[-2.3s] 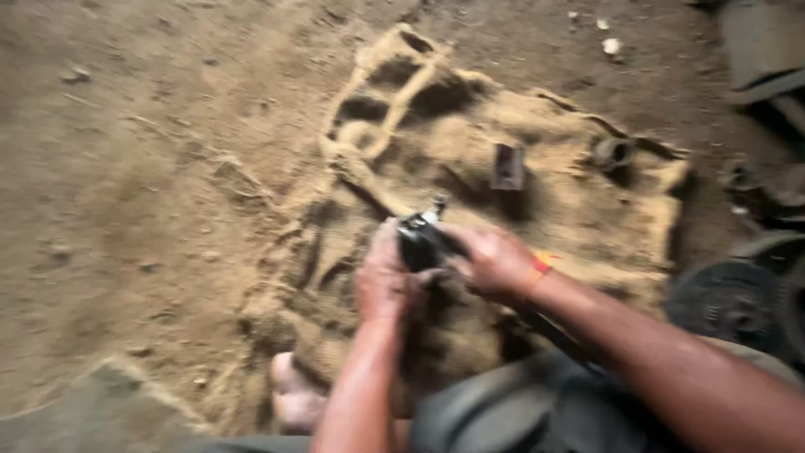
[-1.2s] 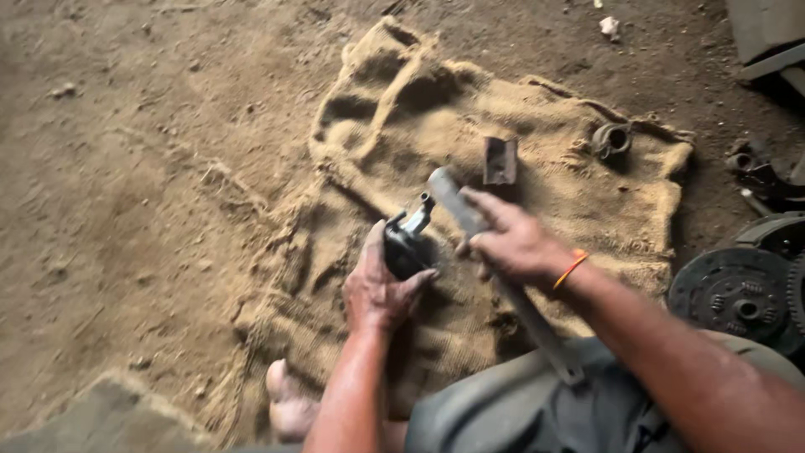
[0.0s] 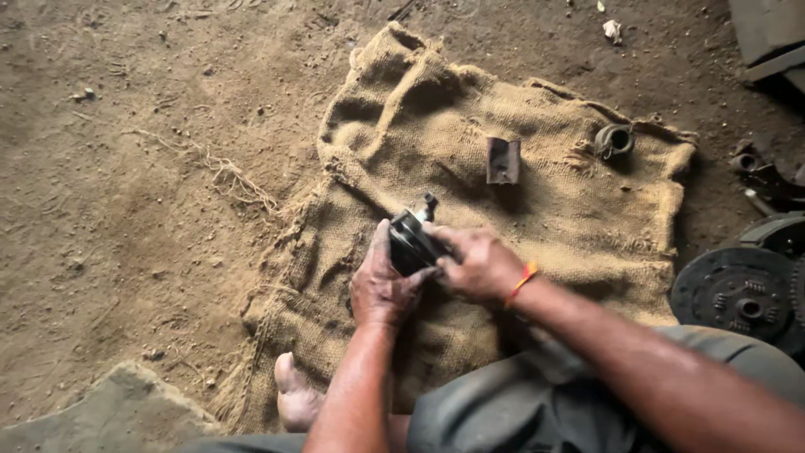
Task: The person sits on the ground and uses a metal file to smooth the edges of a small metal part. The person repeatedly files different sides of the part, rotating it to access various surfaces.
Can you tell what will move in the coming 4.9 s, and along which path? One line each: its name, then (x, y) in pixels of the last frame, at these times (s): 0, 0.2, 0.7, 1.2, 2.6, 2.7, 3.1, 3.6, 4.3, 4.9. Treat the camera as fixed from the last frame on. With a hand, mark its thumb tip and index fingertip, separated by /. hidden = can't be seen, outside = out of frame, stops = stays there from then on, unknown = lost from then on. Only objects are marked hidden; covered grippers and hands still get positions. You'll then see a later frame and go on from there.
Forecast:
flat metal file blade: (484, 296) (509, 282) (495, 283) (487, 300) (476, 286) (485, 286) (484, 283) (474, 278) (470, 285) (459, 267)
right hand: (437, 260)/(424, 221) (467, 250)/(452, 223) (439, 244)/(426, 224) (448, 266)/(435, 233) (425, 229)/(414, 204) (440, 250)/(424, 225) (440, 235)/(429, 205) (442, 254)/(429, 223) (454, 270)/(443, 249) (463, 277)/(455, 230)

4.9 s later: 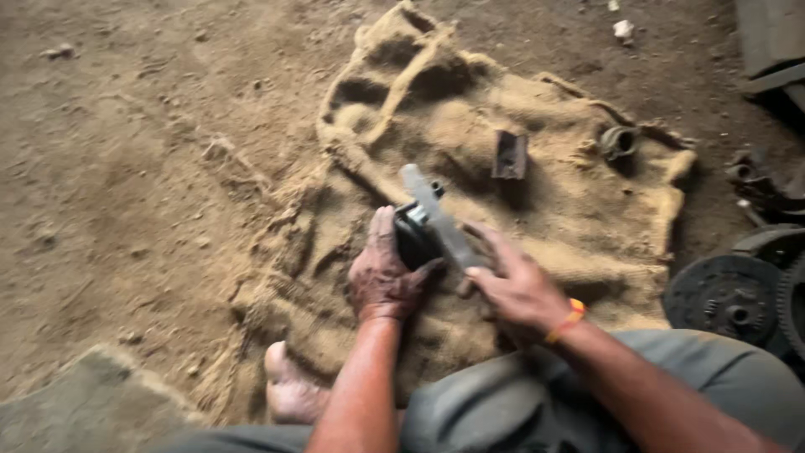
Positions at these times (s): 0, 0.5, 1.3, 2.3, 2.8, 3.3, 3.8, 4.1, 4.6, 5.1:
flat metal file blade: (468, 262) (444, 237) (439, 234) (440, 219) (437, 228) (439, 240) (438, 238) (438, 227) (438, 227) (439, 237)
right hand: (471, 272)/(465, 224) (436, 228)/(446, 229) (434, 231)/(439, 220) (441, 223)/(444, 217) (439, 227)/(446, 221) (433, 231)/(439, 224) (436, 240)/(442, 225) (434, 227)/(441, 217) (435, 228)/(441, 213) (442, 242)/(446, 227)

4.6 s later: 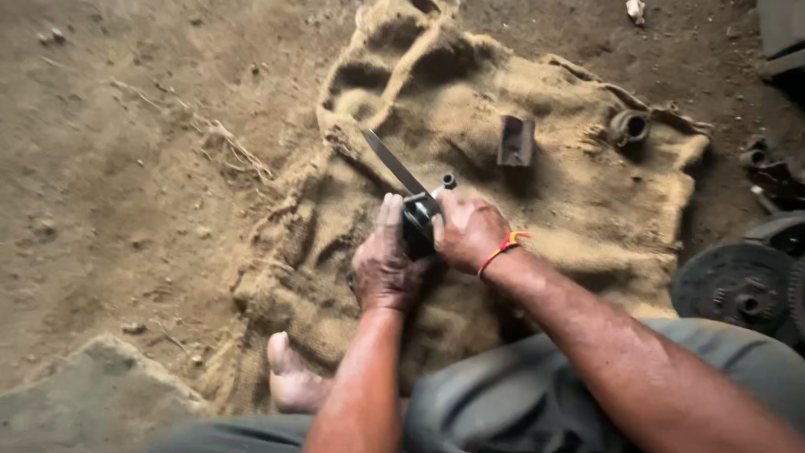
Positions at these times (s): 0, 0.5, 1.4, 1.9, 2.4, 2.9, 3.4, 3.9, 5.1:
flat metal file blade: (439, 216) (441, 226) (443, 224) (445, 227) (456, 192) (440, 215) (453, 206) (454, 194) (447, 193)
black and silver metal part: (419, 223) (423, 229) (420, 222) (421, 219) (417, 216) (413, 219) (412, 224) (411, 225) (401, 223)
left hand: (435, 258)/(393, 198) (439, 263)/(393, 197) (439, 253)/(387, 190) (442, 249)/(386, 192) (443, 247)/(383, 196) (440, 247)/(376, 198) (444, 240)/(380, 203) (444, 241)/(382, 202) (417, 228)/(384, 205)
right hand: (436, 218)/(442, 202) (443, 231)/(447, 216) (445, 229)/(447, 213) (449, 220)/(455, 214) (458, 199)/(464, 192) (444, 224)/(449, 216) (458, 212)/(460, 208) (457, 206)/(452, 166) (449, 203)/(443, 167)

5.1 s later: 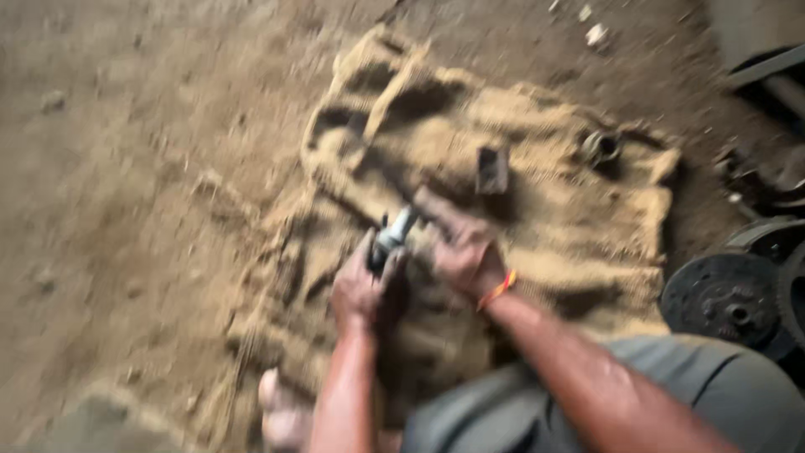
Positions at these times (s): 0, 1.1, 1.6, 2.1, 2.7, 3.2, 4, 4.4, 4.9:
flat metal file blade: (428, 216) (433, 218) (424, 221) (428, 220) (418, 243) (414, 244) (421, 221) (421, 222) (444, 208)
left hand: (402, 251)/(371, 229) (361, 238)/(365, 228) (370, 238)/(369, 226) (354, 235)/(367, 254) (355, 237)/(363, 236) (349, 236)/(362, 257) (357, 230)/(360, 243) (400, 244)/(373, 253) (403, 244)/(374, 259)
right hand: (430, 226)/(423, 191) (432, 229)/(428, 195) (427, 231)/(422, 201) (432, 231)/(423, 196) (421, 253)/(411, 220) (419, 258)/(406, 224) (425, 233)/(418, 195) (428, 238)/(412, 196) (456, 224)/(446, 189)

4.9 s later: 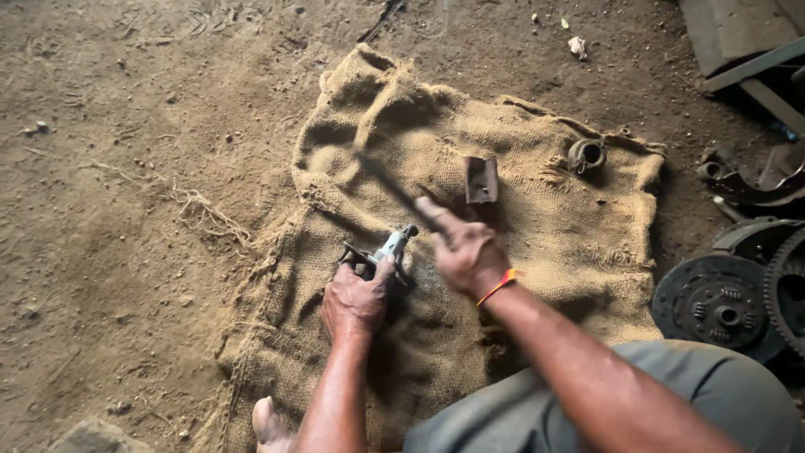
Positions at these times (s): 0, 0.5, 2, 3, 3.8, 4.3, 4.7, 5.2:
flat metal file blade: (430, 221) (432, 217) (423, 272) (414, 270) (412, 259) (415, 287) (416, 273) (412, 279)
left hand: (391, 260)/(363, 275) (381, 254)/(354, 270) (393, 258)/(385, 246) (398, 254)/(389, 245) (389, 257)/(385, 244) (391, 255)/(381, 250) stops
right hand: (443, 238)/(431, 203) (439, 235)/(431, 194) (427, 282)/(415, 238) (425, 289)/(408, 247) (419, 280)/(396, 237) (417, 294)/(405, 262) (416, 284)/(411, 255) (417, 289)/(410, 262)

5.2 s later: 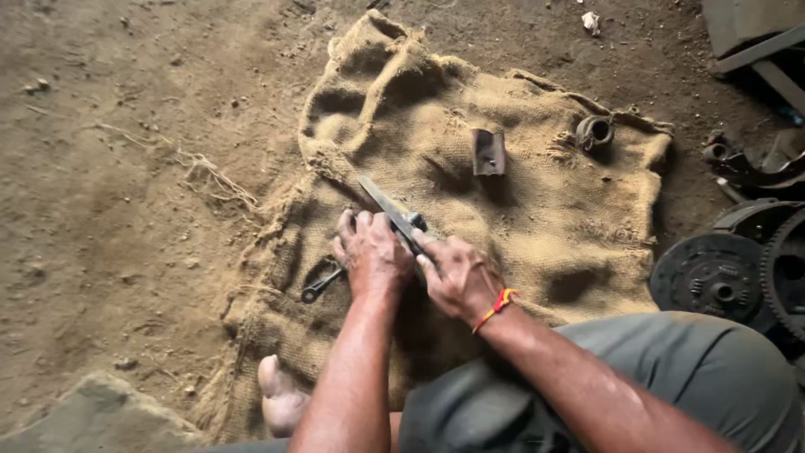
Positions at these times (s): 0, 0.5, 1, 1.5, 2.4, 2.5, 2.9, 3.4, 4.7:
flat metal file blade: (421, 252) (412, 234) (415, 244) (425, 235) (422, 240) (427, 237) (422, 235) (411, 232) (423, 241)
left hand: (395, 235)/(386, 223) (405, 238)/(386, 222) (399, 229)/(387, 219) (407, 237)/(384, 222) (391, 248)/(382, 220) (393, 251)/(381, 226) (400, 242)/(376, 216) (403, 246)/(378, 222) (399, 233)/(382, 217)
right hand: (426, 262)/(420, 236) (416, 241)/(411, 224) (422, 254)/(413, 228) (420, 240)/(417, 214) (423, 255)/(419, 229) (424, 243)/(424, 228) (425, 250)/(419, 221) (415, 248)/(412, 224) (423, 251)/(420, 225)

